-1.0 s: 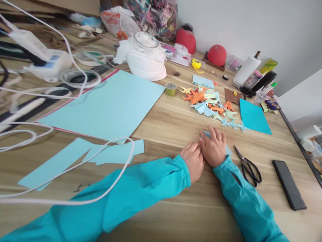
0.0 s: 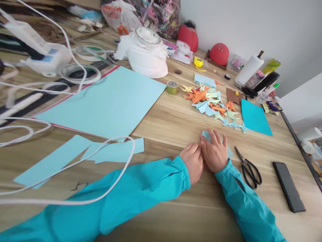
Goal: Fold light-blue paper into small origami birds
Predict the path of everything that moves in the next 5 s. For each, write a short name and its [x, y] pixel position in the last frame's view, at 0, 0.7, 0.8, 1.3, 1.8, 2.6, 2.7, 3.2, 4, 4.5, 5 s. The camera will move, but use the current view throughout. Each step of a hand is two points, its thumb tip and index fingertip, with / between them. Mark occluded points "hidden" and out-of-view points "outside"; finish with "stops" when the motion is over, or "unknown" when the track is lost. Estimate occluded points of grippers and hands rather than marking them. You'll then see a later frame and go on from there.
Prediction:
small light-blue origami paper: [215, 146] [203, 155] [202, 156] [199, 159] [199, 159] [202, 158] [202, 158] [200, 162] [200, 168] [202, 161] [201, 171]
left hand: [204, 161]/[206, 151] [200, 141]/[197, 143] [200, 141]/[199, 141] [199, 144]/[203, 140] [199, 145]/[204, 138] [199, 145]/[202, 139] [198, 145]/[202, 139] [205, 139]/[202, 141] [208, 141]/[198, 148] [206, 145]/[201, 141] [207, 153]/[202, 154]
right hand: [202, 142]/[200, 136] [207, 148]/[205, 141] [206, 149]/[204, 142] [203, 151]/[203, 141] [201, 152]/[201, 141] [205, 145]/[212, 144] [205, 145]/[212, 145] [204, 150]/[210, 148] [205, 147]/[207, 155] [209, 144]/[212, 150] [208, 146]/[209, 150]

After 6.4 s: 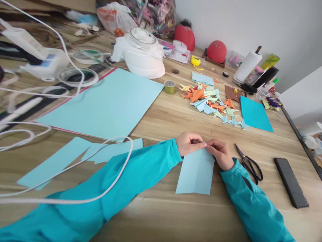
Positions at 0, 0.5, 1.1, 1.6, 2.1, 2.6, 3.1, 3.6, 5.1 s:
small light-blue origami paper: [197, 171] [195, 160] [202, 158] stops
left hand: [207, 145]/[202, 147] [202, 133]/[196, 137] [197, 132]/[199, 129] [201, 142]/[202, 139] [203, 143]/[204, 140] [201, 142]/[205, 137] stops
right hand: [205, 146]/[206, 150] [211, 148]/[213, 154] [208, 142]/[210, 147] [209, 142]/[212, 144] [210, 144]/[209, 145] [204, 156]/[202, 143] [211, 158]/[204, 146] [212, 148]/[210, 145] [208, 160]/[202, 150]

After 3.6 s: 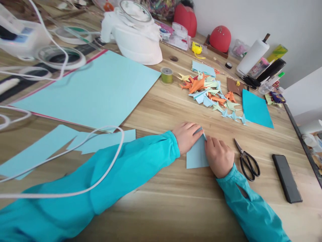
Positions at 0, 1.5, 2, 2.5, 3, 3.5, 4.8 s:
right hand: [210, 142]/[207, 139] [206, 154]/[199, 144] stops

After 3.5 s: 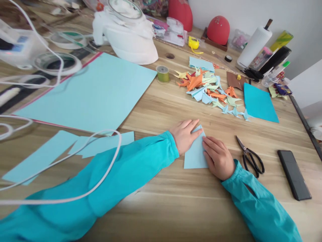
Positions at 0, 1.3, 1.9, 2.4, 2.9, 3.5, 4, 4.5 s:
left hand: [196, 134]/[202, 129] [196, 135]/[203, 129] [196, 134]/[200, 128] [197, 135]/[202, 131] [202, 140]/[203, 131] stops
right hand: [206, 152]/[199, 144] [206, 152]/[199, 144] [206, 152]/[200, 143] [206, 152]/[200, 144] [206, 152]/[200, 144] [191, 155]/[202, 132] [204, 178]/[214, 155] [198, 148]/[203, 131]

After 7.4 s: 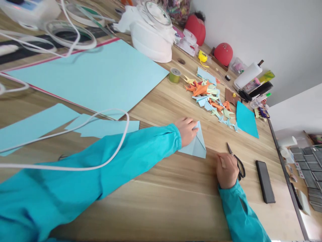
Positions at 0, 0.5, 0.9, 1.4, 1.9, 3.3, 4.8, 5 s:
small light-blue origami paper: [196, 143] [196, 143] [196, 144] [194, 144] [193, 145] [190, 145] stops
left hand: [197, 133]/[198, 130] [198, 132]/[197, 131] [197, 131]/[196, 131] [195, 130]/[195, 124] [192, 132]/[191, 129] [190, 129]/[186, 133] [193, 130]/[193, 134] [190, 128]/[189, 133]
right hand: [218, 157]/[215, 155] [216, 149]/[213, 147] [214, 142]/[211, 141] [200, 130]/[197, 126] [199, 133]/[195, 132] [194, 134]/[191, 133] [205, 128]/[203, 133] [206, 128]/[203, 132]

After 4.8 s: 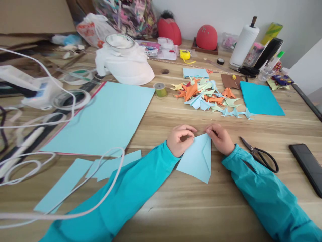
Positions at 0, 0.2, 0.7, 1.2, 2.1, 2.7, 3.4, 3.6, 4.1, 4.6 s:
left hand: [194, 137]/[195, 142] [189, 137]/[190, 142] [195, 137]/[192, 141] [194, 137]/[191, 141] [196, 150]/[200, 140] [194, 147]/[200, 142] [193, 144]/[200, 140] [194, 146]/[199, 142] [193, 149]/[199, 145] [193, 151]/[199, 145]
right hand: [206, 130]/[206, 135] [207, 130]/[207, 134] [207, 133]/[203, 132] [200, 140]/[196, 139] [201, 139]/[198, 140] [200, 140]/[196, 134] stops

